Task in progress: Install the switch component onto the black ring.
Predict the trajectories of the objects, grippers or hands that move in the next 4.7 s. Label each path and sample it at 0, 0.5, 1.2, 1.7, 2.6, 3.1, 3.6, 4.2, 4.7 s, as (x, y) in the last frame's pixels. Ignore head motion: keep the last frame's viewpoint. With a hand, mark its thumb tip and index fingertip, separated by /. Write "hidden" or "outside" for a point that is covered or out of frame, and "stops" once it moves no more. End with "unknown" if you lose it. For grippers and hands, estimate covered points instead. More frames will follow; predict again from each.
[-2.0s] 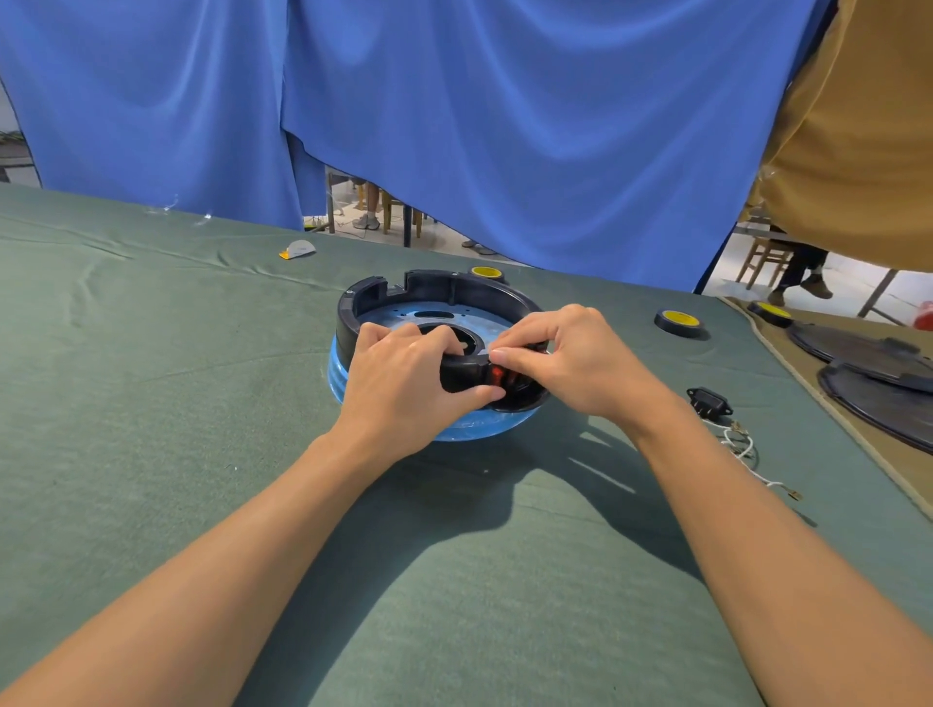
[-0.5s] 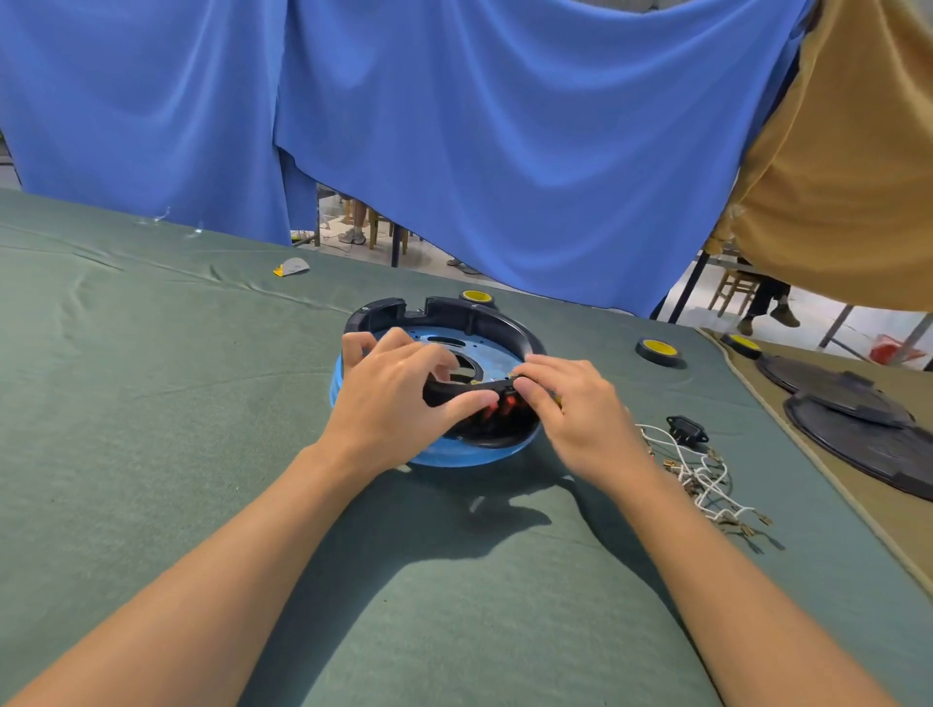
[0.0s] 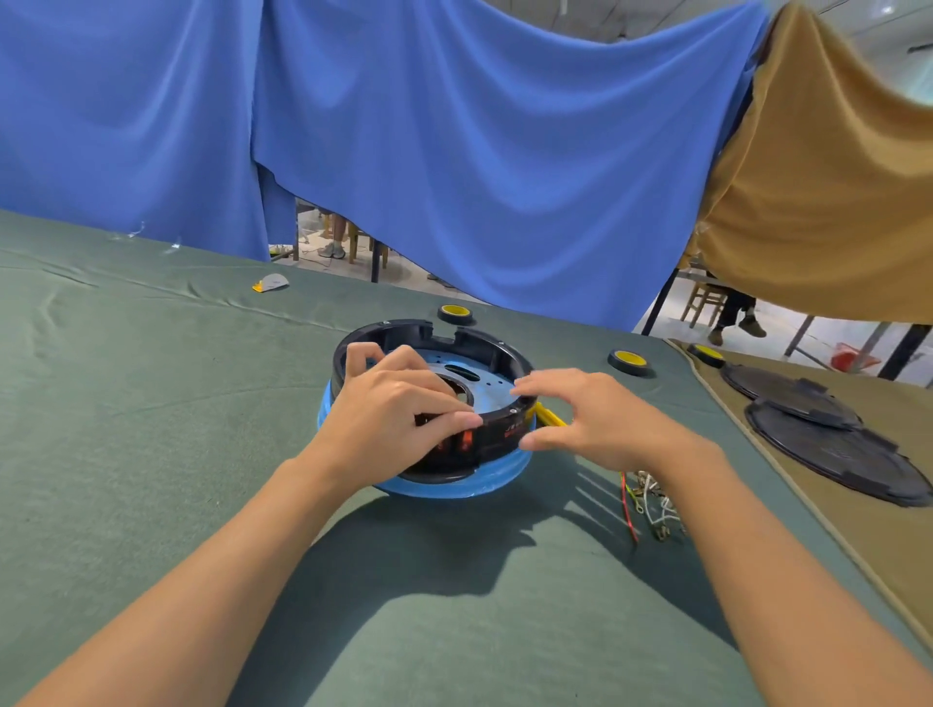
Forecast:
small black switch component: (654, 436) (654, 436) (654, 436) (650, 430) (584, 401) (564, 396) (552, 385) (515, 372) (509, 372)
left hand: (482, 410)/(471, 422) (457, 384)/(447, 417) (424, 350)/(410, 397) (506, 408)/(480, 401) (491, 397)/(480, 403) (490, 396)/(478, 412) (489, 395)/(472, 416) (491, 394)/(478, 414) (492, 394)/(480, 413)
right hand: (514, 438)/(502, 390) (439, 420)/(443, 395) (462, 401)/(451, 392) (651, 423)/(644, 422) (576, 418)/(563, 374) (557, 396)/(566, 382) (565, 394)/(549, 374) (510, 388)/(517, 361) (502, 376)/(516, 358)

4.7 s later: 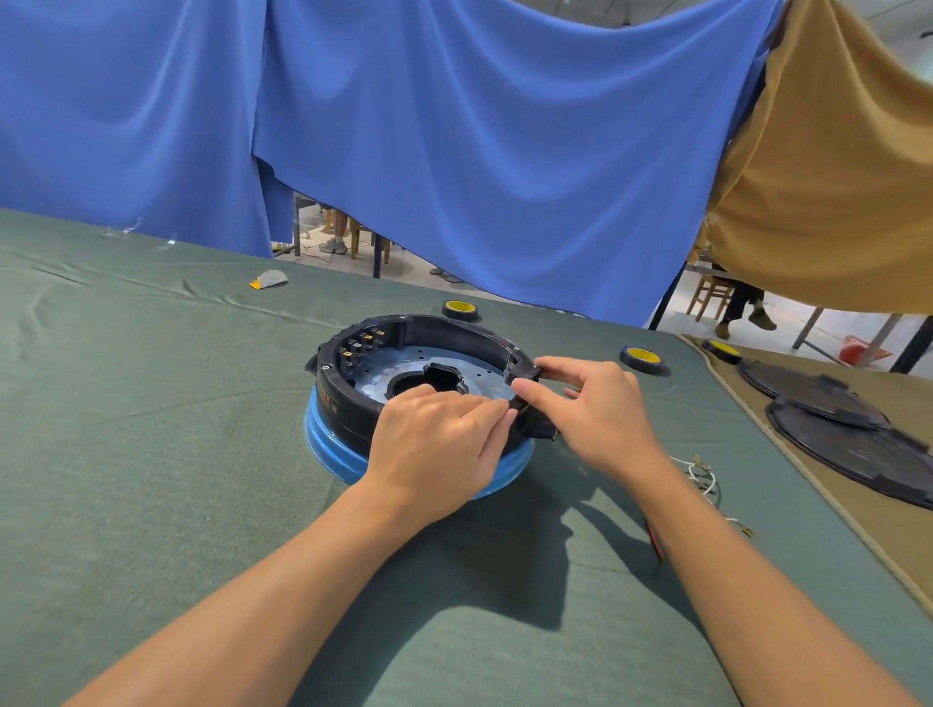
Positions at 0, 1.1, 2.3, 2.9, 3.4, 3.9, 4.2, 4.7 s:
small black switch component: (522, 375) (525, 381) (527, 389) stops
left hand: (504, 399)/(490, 418) (525, 365)/(519, 382) (527, 379)/(516, 387) (517, 371)/(512, 390) (509, 369)/(509, 383) (520, 375)/(515, 387) (518, 375)/(518, 388) (552, 389)/(521, 401)
right hand: (513, 378)/(527, 358) (529, 364)/(520, 360) (527, 375)/(523, 372) (529, 378)/(533, 362) (523, 376)/(533, 358) (524, 379)/(530, 360) (522, 384)/(534, 365) (654, 413)/(644, 419)

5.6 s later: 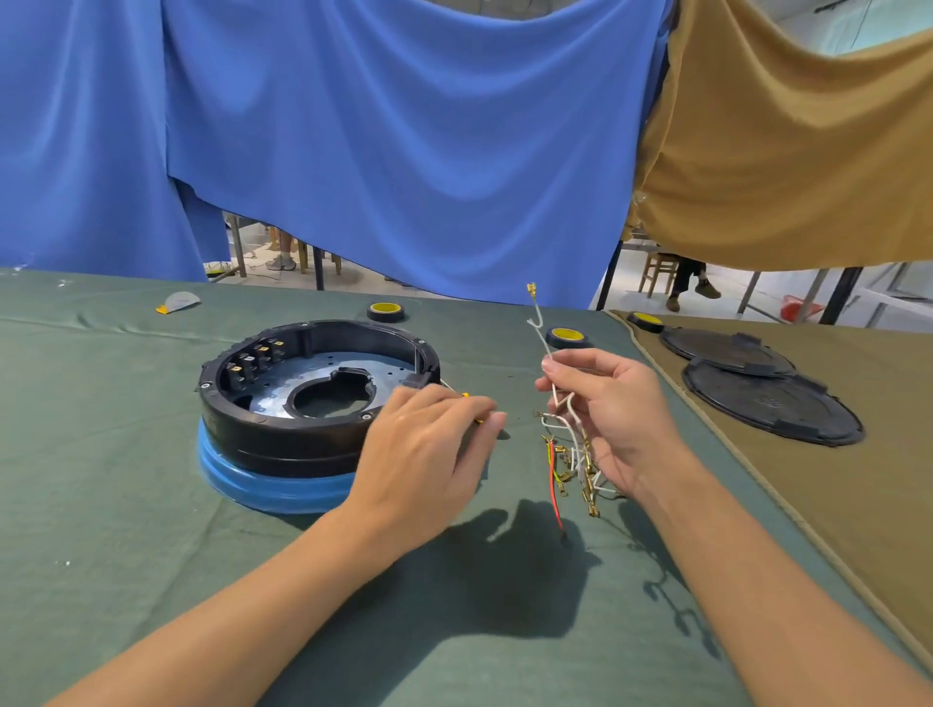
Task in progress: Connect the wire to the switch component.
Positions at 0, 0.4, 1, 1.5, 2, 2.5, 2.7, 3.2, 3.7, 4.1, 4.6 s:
black ring housing with blue base: (319, 413) (319, 413) (319, 413) (319, 413) (319, 413) (340, 425) (343, 425) (340, 450) (341, 448) stops
branched white wire with brass terminals: (560, 379) (541, 401) (513, 404) (447, 354) (379, 288) (323, 305) (308, 254) (314, 390) (307, 402) (292, 417) (295, 416)
left hand: (496, 410)/(488, 414) (494, 412)/(501, 426) (456, 370)/(464, 392) (433, 317)/(445, 340) (272, 256)/(285, 285) (269, 327)/(264, 332) (263, 346)/(276, 346) (255, 369)/(259, 359) (243, 353)/(252, 352) (239, 370)/(246, 360) (236, 370)/(249, 361)
right hand: (540, 366)/(542, 365) (538, 374)/(553, 373) (533, 392)/(546, 386) (480, 308)/(482, 293) (381, 272)/(378, 276) (312, 268)/(286, 288) (281, 198)/(258, 210) (289, 365)/(279, 374) (297, 375)/(290, 388) (285, 389)/(280, 394) (292, 385)/(291, 384)

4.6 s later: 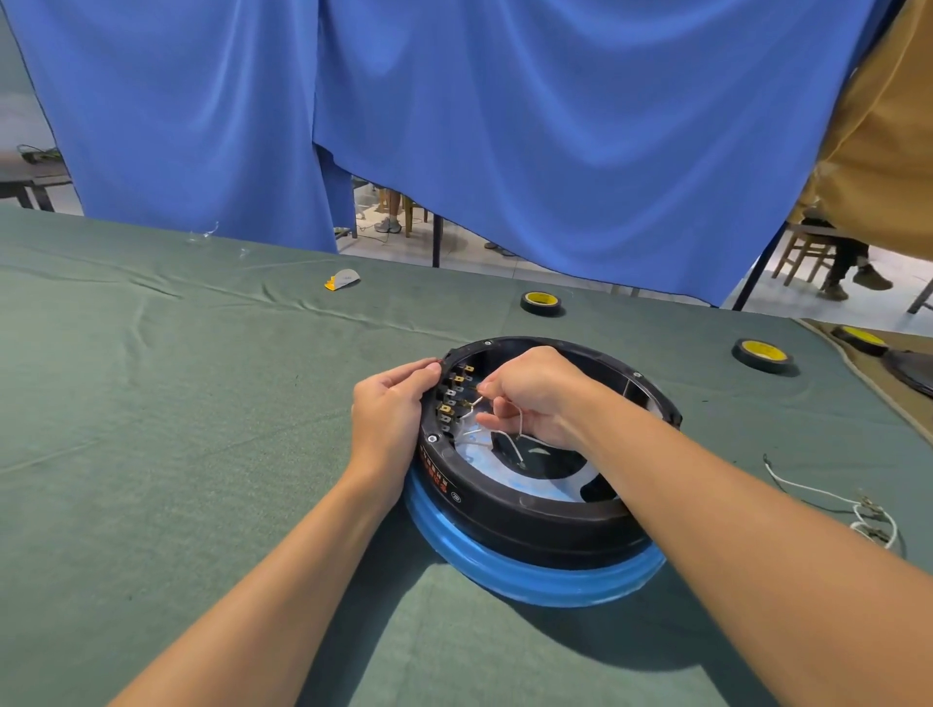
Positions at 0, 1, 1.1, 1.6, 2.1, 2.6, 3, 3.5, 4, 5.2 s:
right hand: (486, 394)/(480, 390) (486, 383)/(473, 387) (486, 382)/(474, 386) (486, 381)/(482, 383) (468, 398)/(465, 398) (481, 395)/(469, 396) (475, 386)/(475, 384) (473, 380)/(477, 378) (465, 385)/(474, 382) (465, 407)/(460, 404)

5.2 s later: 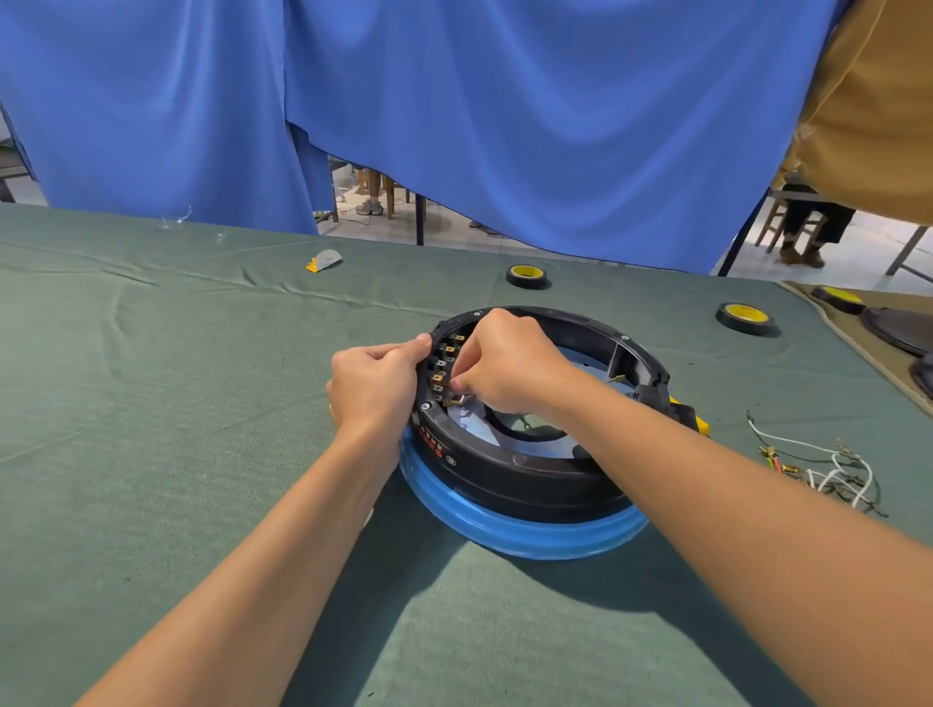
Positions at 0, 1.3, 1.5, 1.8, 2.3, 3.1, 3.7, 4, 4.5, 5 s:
branched white wire with brass terminals: (465, 401) (458, 398) (463, 395) (481, 395) (475, 395) (468, 410) (471, 412) (473, 412) (476, 412) (490, 405)
left hand: (433, 335)/(434, 356) (430, 327)/(419, 359) (426, 323)/(417, 359) (419, 324)/(419, 355) (421, 325)/(421, 360) (425, 323)/(428, 359) (439, 327)/(435, 354) (436, 333)/(431, 359) (444, 352)/(456, 367) (429, 367)/(444, 383)
right hand: (454, 379)/(449, 377) (456, 365)/(449, 361) (459, 365)/(454, 365) (464, 356)/(469, 347) (466, 359)/(469, 351) (441, 401)/(440, 395) (448, 400)/(446, 402) (451, 393)/(450, 404) (444, 401)/(444, 403) (456, 398)/(454, 407)

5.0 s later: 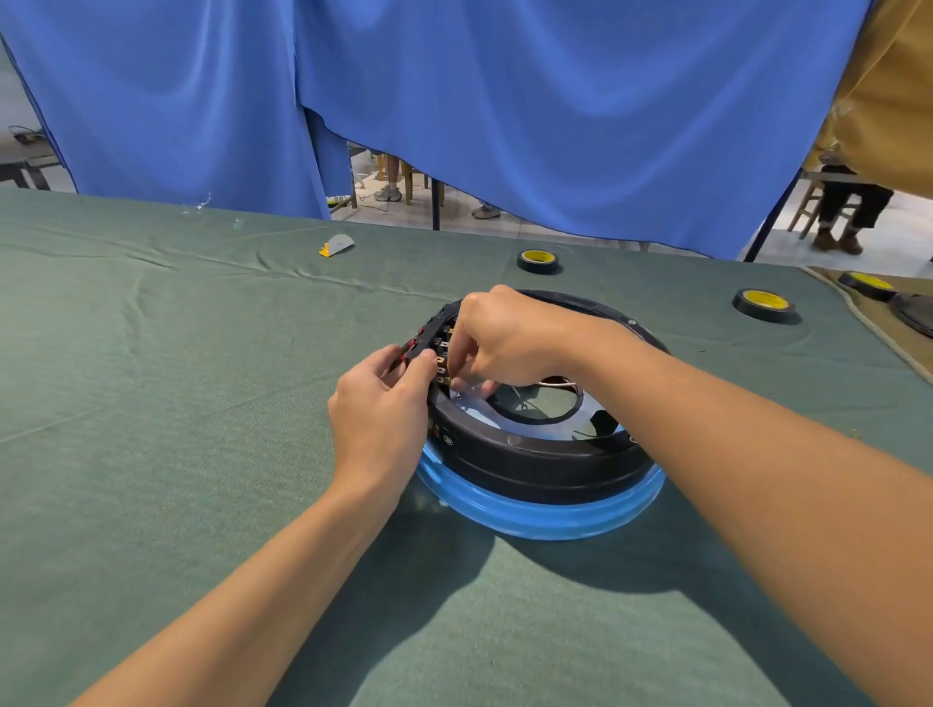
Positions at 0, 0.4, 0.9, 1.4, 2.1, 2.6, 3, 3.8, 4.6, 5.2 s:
branched white wire with brass terminals: (490, 388) (494, 388) (512, 407) (491, 385) (483, 396) (512, 377) stops
bundle of white, red and yellow wires: (851, 458) (851, 458) (851, 458) (851, 458) (851, 458) (851, 458) (793, 497) (847, 503) (861, 443) (848, 414)
left hand: (429, 349)/(442, 364) (435, 347)/(437, 327) (432, 348)/(447, 349) (429, 348)/(400, 327) (433, 346)/(414, 330) (427, 349)/(414, 335) (439, 337)/(437, 309) (751, 414)/(735, 372) (758, 404)/(748, 406) (700, 352)/(721, 385)
right hand: (457, 381)/(453, 389) (450, 384)/(470, 392) (456, 373)/(465, 387) (447, 379)/(450, 363) (456, 367)/(450, 360) (582, 330)/(576, 340) (728, 416)/(726, 420) (767, 419)/(764, 423) (827, 343)/(818, 346) (801, 388)/(746, 367)

